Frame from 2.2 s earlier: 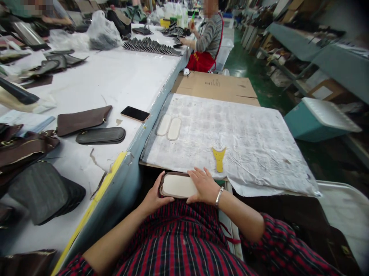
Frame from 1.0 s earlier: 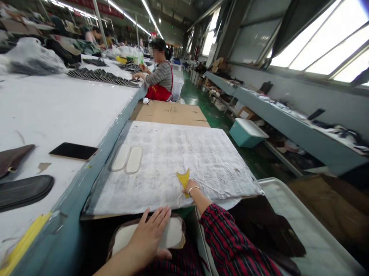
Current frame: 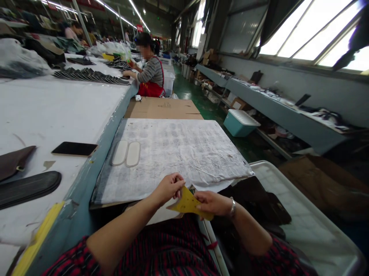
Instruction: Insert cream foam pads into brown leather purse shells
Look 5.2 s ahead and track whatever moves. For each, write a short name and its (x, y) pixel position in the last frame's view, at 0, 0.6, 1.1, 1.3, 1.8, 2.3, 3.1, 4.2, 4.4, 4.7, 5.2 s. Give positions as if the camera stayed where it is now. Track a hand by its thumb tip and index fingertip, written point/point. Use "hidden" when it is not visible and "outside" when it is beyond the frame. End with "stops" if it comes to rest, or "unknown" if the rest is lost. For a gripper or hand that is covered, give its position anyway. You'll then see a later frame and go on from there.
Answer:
yellow forked plastic tool: (189, 203) (187, 197) (185, 203) (186, 205) (189, 213) (186, 210) (145, 194) (171, 192) (180, 223) (139, 269) outside
brown leather purse shell: (161, 222) (153, 218) (150, 227) (151, 227) (152, 230) (150, 229) (153, 229) (157, 227) (154, 229) (157, 230) (156, 227)
cream oval foam pad: (159, 213) (153, 207) (151, 212) (151, 213) (152, 216) (151, 213) (149, 215) (150, 215) (148, 219) (147, 223) (147, 218)
left hand: (186, 181)/(185, 182) (170, 230)/(173, 189) (173, 227)/(174, 193) (173, 227)/(175, 197) (178, 239)/(177, 192) (174, 228)/(173, 187) (106, 212)/(129, 203) (116, 212)/(131, 205) (128, 208)/(136, 203) (113, 214)/(131, 205) (113, 201)/(137, 200)
right hand: (197, 209)/(194, 205) (182, 187)/(187, 193) (178, 191)/(182, 196) (178, 194)/(183, 198) (185, 199)/(188, 205) (185, 197)/(187, 204) (133, 192)/(145, 192) (161, 188)/(167, 192) (180, 220)/(178, 219) (137, 255)/(143, 256) (104, 256)/(111, 259)

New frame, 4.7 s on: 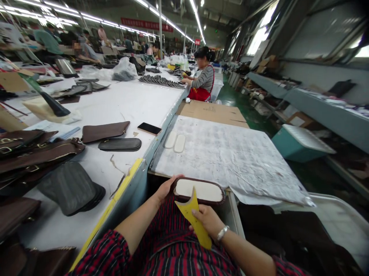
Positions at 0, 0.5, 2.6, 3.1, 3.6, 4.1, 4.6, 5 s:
yellow forked plastic tool: (193, 216) (172, 206) hidden (227, 173) stops
brown leather purse shell: (201, 202) (200, 201) (174, 191) (174, 191) (174, 191) (174, 191) hidden hidden
cream oval foam pad: (199, 190) (199, 187) (188, 183) (188, 183) (188, 183) (188, 183) hidden hidden
brown oval leather panel: (120, 144) (120, 144) (119, 148) (122, 151) (127, 135) (200, 207) (202, 197) (203, 197)
left hand: (177, 174)/(185, 175) (177, 165)/(189, 173) (138, 150)/(136, 147) (136, 153)/(134, 151) (137, 130)/(126, 123) (178, 189)/(177, 193) (180, 182)/(176, 189) (180, 182)/(175, 190)
right hand: (190, 208)/(191, 213) (171, 196)/(172, 202) unknown

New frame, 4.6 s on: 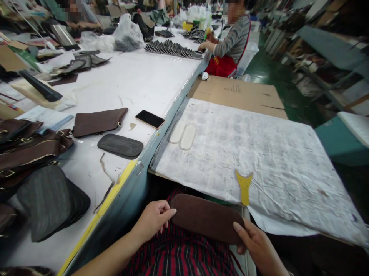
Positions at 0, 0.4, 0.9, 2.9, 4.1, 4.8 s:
left hand: (176, 208)/(170, 217) (176, 208)/(169, 217) (175, 210)/(169, 219) (191, 222)/(186, 205) (181, 233)/(173, 195) (178, 225)/(173, 196)
right hand: (233, 225)/(228, 225) (232, 225)/(229, 227) (232, 227)/(232, 232) (244, 226)/(250, 223) (178, 230)/(182, 197) (173, 204)/(185, 199)

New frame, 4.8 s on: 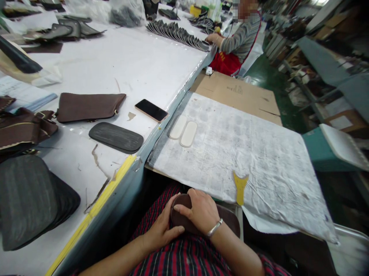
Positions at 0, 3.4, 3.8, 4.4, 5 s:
brown leather purse shell with gold zipper and clasp: (91, 107) (66, 63) hidden hidden hidden
left hand: (182, 228)/(176, 196) (73, 76)/(72, 74) (93, 53)/(114, 56) (209, 225)/(204, 176) unknown

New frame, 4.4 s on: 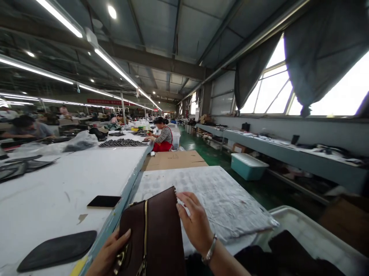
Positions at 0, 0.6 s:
brown leather purse shell with gold zipper and clasp: (152, 236) (182, 256)
left hand: (133, 229)/(137, 216) (166, 233)/(173, 227)
right hand: (181, 206)/(175, 196) (208, 231)/(205, 234)

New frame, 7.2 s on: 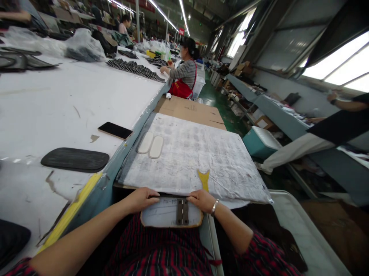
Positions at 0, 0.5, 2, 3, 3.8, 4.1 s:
left hand: (158, 199)/(159, 200) (144, 211)/(140, 222) (147, 216)/(140, 222) (153, 205)/(150, 204) (140, 201)/(138, 210) (142, 203)/(138, 209)
right hand: (189, 198)/(190, 201) (201, 212)/(198, 219) (192, 219)/(194, 213) (198, 206)/(201, 212) (194, 214)/(197, 230) (197, 212)/(202, 222)

